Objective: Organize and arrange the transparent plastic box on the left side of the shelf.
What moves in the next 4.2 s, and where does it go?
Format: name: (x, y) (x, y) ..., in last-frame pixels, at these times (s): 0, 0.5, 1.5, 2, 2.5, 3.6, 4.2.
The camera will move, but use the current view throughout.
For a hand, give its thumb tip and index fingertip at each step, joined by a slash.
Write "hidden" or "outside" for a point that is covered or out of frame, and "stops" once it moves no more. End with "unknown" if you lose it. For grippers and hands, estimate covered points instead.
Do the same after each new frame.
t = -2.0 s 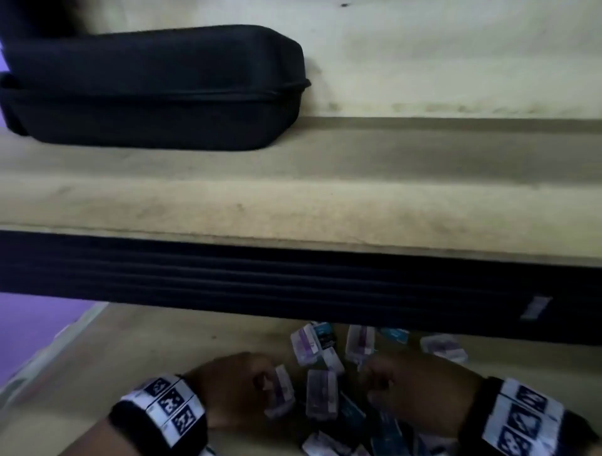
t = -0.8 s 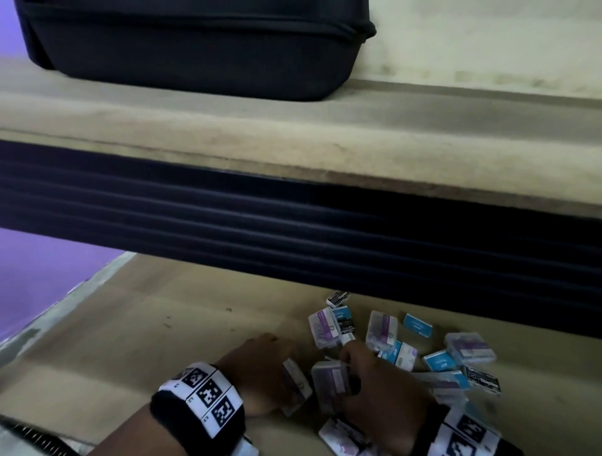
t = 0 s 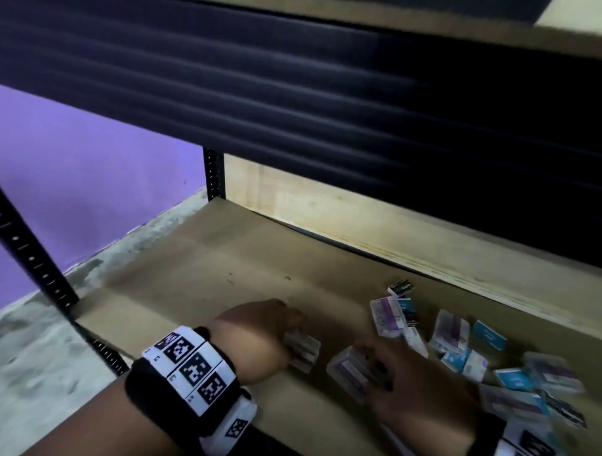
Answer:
clear plastic box with purple label: (302, 351) (265, 347) hidden hidden (250, 348) stops
clear plastic box with purple label: (353, 372) (309, 369) (294, 374) stops
clear plastic box with purple label: (388, 316) (388, 316) (388, 316) (388, 316) (388, 316) (393, 315) (418, 335)
clear plastic box with purple label: (513, 404) (513, 404) (513, 404) (511, 407) (508, 407) (548, 421) (517, 410)
small black staples box: (376, 371) (379, 371) (383, 371) (388, 367) (390, 373) (376, 370) (376, 370)
left hand: (289, 351)/(309, 328) (257, 340)/(280, 325) (313, 340)/(313, 340) (429, 387)/(431, 370) (439, 397)/(431, 370) (395, 335)/(392, 292) (426, 343)/(410, 333)
right hand: (357, 383)/(346, 348) (311, 383)/(298, 350) (381, 382)/(368, 350) (537, 423)/(519, 399) (524, 413)/(516, 417) (558, 429)/(557, 399) (519, 409)/(517, 369)

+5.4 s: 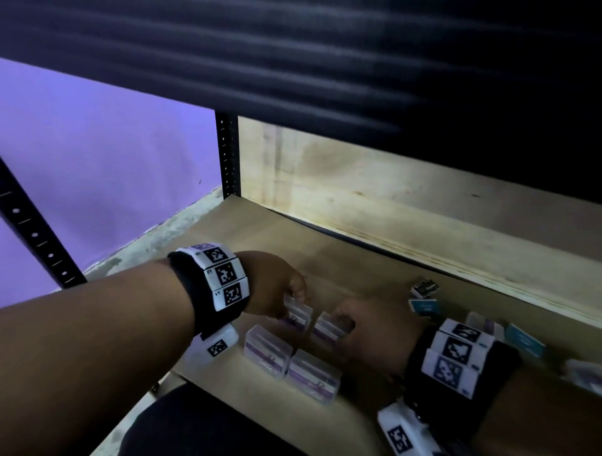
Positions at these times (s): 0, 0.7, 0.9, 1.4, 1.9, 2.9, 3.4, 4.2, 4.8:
clear plastic box with purple label: (296, 313) (286, 322) stops
clear plastic box with purple label: (483, 325) (483, 325) (483, 325) (483, 325) (485, 337) (486, 341) (513, 389) (410, 315) (323, 285)
clear plastic box with purple label: (583, 373) (583, 373) (583, 373) (583, 373) (583, 373) (591, 377) (590, 405) (498, 373) (365, 313)
left hand: (287, 312)/(303, 301) (298, 299)/(310, 276) (333, 295)/(340, 271) (443, 332)/(438, 313) (496, 346)/(485, 295) (487, 349)/(483, 322) (523, 393)/(516, 367) (400, 316)/(404, 298) (316, 275)/(324, 263)
right hand: (333, 342)/(331, 331) (347, 328)/(346, 308) (396, 327)/(396, 311) (562, 354)/(569, 345) outside (599, 388)/outside outside/(598, 382) (510, 389)/(493, 356) (372, 321)/(366, 306)

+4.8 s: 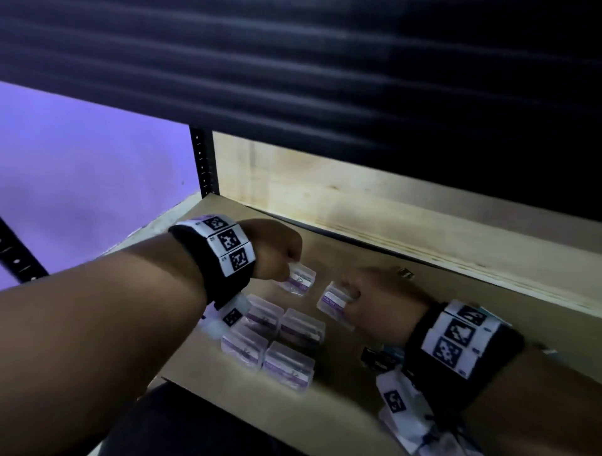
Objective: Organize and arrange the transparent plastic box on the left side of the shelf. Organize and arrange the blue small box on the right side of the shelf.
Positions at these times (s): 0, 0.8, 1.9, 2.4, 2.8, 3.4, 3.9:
clear plastic box with purple label: (297, 278) (283, 291) (289, 292) stops
clear plastic box with purple label: (338, 303) (314, 301) (329, 305) stops
small blue box: hidden hidden (439, 390) (432, 391) (443, 392) (501, 420) outside
small blue box: (483, 445) (483, 445) (483, 445) (482, 447) (472, 444) (563, 452) outside
left hand: (289, 268)/(298, 256) (272, 281)/(281, 269) (443, 397)/(438, 374) (420, 383)/(450, 374) (423, 373)/(477, 372) (489, 409)/(472, 402) outside
right hand: (343, 310)/(338, 296) (322, 295)/(320, 278) outside/(495, 419) outside/(466, 417) (495, 455)/(471, 423) outside/(562, 431) outside

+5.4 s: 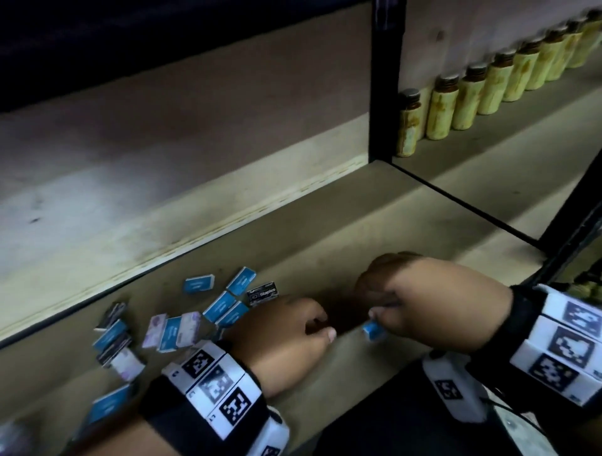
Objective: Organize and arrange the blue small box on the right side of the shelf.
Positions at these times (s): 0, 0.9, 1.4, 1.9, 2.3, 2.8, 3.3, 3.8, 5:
small blue box: (184, 385) (184, 385) (184, 385) (184, 385) (184, 385) (182, 388) (193, 383) (197, 379) (368, 305)
small blue box: (209, 405) (209, 405) (209, 405) (209, 405) (218, 394) (204, 424) (214, 422) (254, 366) (398, 287)
small white and pink box: hidden (229, 378) (249, 374) hidden hidden hidden hidden (283, 368) (283, 368)
left hand: (336, 331)/(328, 315) (163, 428)/(175, 389) (151, 434)/(162, 394) (156, 432)/(166, 394) (153, 435)/(165, 388) (160, 416)/(168, 398) (175, 403)/(187, 374) (183, 377)/(183, 377) (348, 310)/(346, 308)
right hand: (369, 320)/(356, 302) (234, 396)/(226, 374) (244, 388)/(253, 370) (238, 399)/(243, 374) (227, 406)/(222, 370) (224, 424)/(192, 399) (234, 410)/(182, 398) (282, 368)/(233, 336) (412, 282)/(386, 278)

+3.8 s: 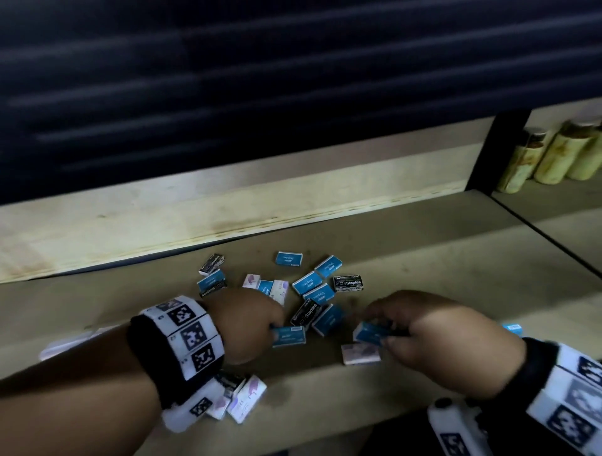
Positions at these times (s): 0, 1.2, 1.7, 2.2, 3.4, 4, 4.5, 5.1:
small blue box: (208, 329) (208, 329) (208, 329) (208, 329) (208, 329) (216, 332) (219, 333) (235, 321)
small blue box: (289, 336) (449, 324) (456, 322) hidden hidden hidden (457, 323) (457, 323)
small blue box: (373, 333) (497, 314) (493, 312) hidden hidden hidden (491, 317) (491, 317)
small blue box: (327, 319) hidden hidden hidden (328, 326) (314, 329) (312, 338) (318, 325)
left hand: (279, 330)/(275, 330) (436, 321)/(430, 319) (452, 327)/(440, 315) (369, 321)/(363, 323) (210, 367)/(216, 350) (213, 335)/(212, 316) (212, 341)/(210, 329) (229, 317)/(223, 331)
right hand: (384, 347)/(351, 304) (511, 314)/(479, 303) (503, 316)/(472, 306) (433, 306)/(412, 286) (329, 327)/(334, 318) (318, 334)/(320, 326) (323, 346)/(317, 343) (334, 332)/(327, 324)

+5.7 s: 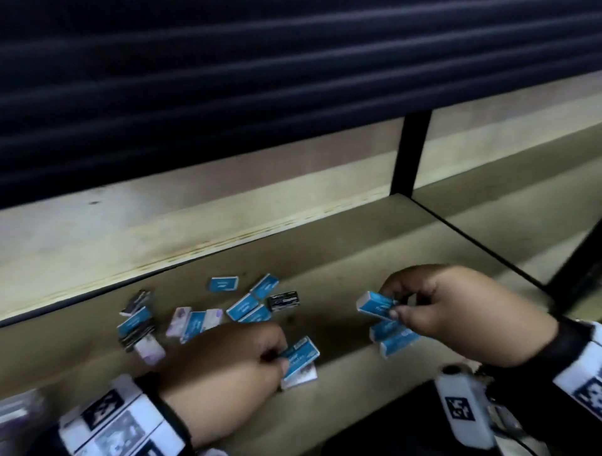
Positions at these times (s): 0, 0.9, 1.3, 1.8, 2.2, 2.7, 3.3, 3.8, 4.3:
small blue box: (298, 356) (421, 356) (420, 354) (422, 358) hidden hidden hidden hidden hidden
small blue box: (377, 306) (446, 344) (439, 342) hidden hidden hidden hidden hidden hidden
left hand: (295, 355)/(292, 336) (413, 356)/(391, 347) (414, 360)/(395, 345) (378, 347)/(359, 335) (282, 363)/(275, 349) (181, 395)/(178, 370) (157, 413)/(159, 392) (163, 410)/(163, 395) (167, 406)/(171, 387)
right hand: (391, 319)/(378, 308) (457, 348)/(434, 329) (448, 347)/(422, 323) (429, 337)/(411, 313) (352, 342)/(338, 321) (260, 347)/(254, 338) (262, 328)/(245, 310) (261, 331)/(258, 318) (260, 319)/(259, 310)

